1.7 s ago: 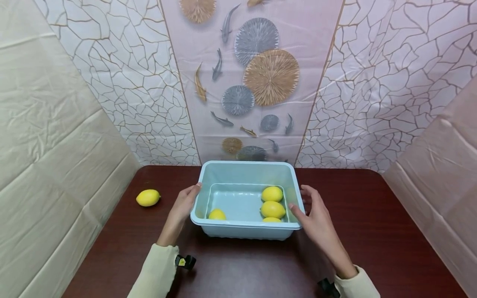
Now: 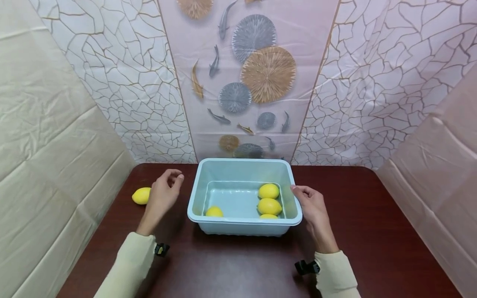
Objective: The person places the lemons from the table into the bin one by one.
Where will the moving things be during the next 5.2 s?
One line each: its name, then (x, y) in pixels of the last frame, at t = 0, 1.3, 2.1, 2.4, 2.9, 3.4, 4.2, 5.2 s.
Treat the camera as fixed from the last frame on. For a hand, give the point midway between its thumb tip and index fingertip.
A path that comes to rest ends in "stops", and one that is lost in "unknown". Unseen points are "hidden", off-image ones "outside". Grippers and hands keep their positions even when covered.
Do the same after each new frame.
yellow lemon: (143, 195) (143, 195) (150, 195) (149, 197) (155, 193) (162, 189) (171, 177) (200, 183)
left hand: (188, 174) (157, 185) (160, 194) (159, 196) (167, 190) (176, 185) (181, 174) (212, 182)

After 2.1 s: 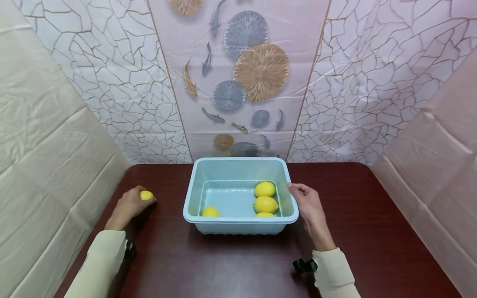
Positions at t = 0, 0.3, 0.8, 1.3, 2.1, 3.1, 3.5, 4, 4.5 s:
yellow lemon: (145, 197) (143, 198) (149, 194) (156, 190) (165, 177) (195, 183) (205, 180) (210, 184) (215, 187)
left hand: (155, 195) (154, 197) (162, 191) (170, 186) (175, 174) (207, 182) (216, 180) (221, 185) (222, 188)

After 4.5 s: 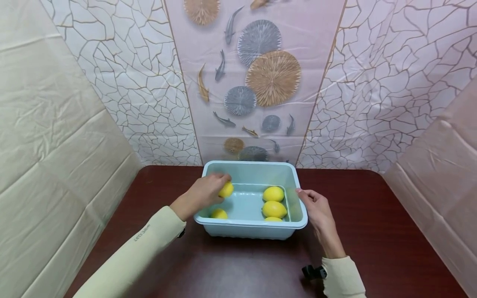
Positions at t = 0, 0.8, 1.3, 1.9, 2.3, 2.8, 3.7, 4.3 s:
yellow lemon: (224, 190) (225, 197) (226, 202) (227, 205) (226, 207) (228, 200) (223, 201) (223, 201)
left hand: (231, 191) (231, 198) (231, 203) (233, 205) (232, 205) (237, 197) (219, 173) (202, 180)

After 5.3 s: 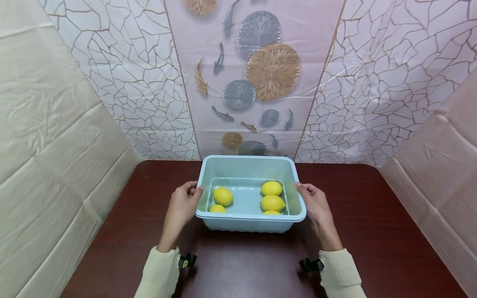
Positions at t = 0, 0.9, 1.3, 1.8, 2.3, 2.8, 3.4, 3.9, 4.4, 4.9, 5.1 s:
light blue plastic bin: (250, 194) (243, 193) (231, 195) (214, 198) (200, 200) (193, 202) (185, 204) stops
yellow lemon: (223, 196) (218, 196) (209, 198) (193, 203) (180, 206) (174, 208) (167, 211) stops
yellow lemon: (271, 189) (267, 188) (258, 189) (242, 189) (230, 190) (223, 190) (216, 191) stops
left hand: (207, 184) (200, 184) (187, 188) (169, 194) (154, 199) (146, 202) (138, 205) (138, 202) stops
right hand: (299, 185) (295, 184) (284, 186) (267, 187) (253, 188) (247, 187) (239, 187) (239, 188) (246, 183) (246, 168) (245, 165)

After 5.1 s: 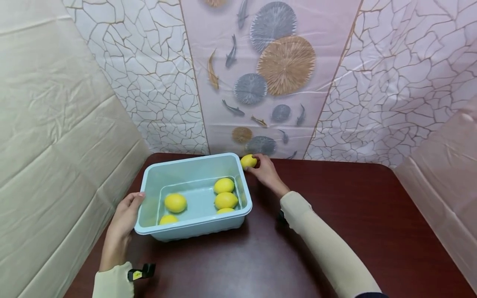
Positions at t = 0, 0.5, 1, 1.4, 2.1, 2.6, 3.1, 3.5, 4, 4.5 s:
yellow lemon: (249, 162) (249, 162) (248, 163) (250, 165) (259, 169) (277, 173) (300, 182) (314, 188) (323, 195) (329, 200)
right hand: (254, 161) (251, 160) (250, 162) (254, 164) (261, 168) (277, 172) (299, 181) (312, 186) (322, 193) (327, 198)

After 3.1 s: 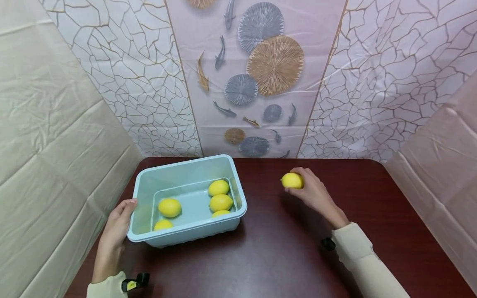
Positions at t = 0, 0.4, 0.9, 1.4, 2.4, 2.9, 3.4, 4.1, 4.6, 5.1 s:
yellow lemon: (292, 181) (306, 186) (315, 193) (322, 198) (324, 204) (324, 209) stops
right hand: (293, 180) (306, 185) (315, 191) (321, 196) (324, 201) (325, 198) (305, 191) (259, 194) (243, 193) (242, 193)

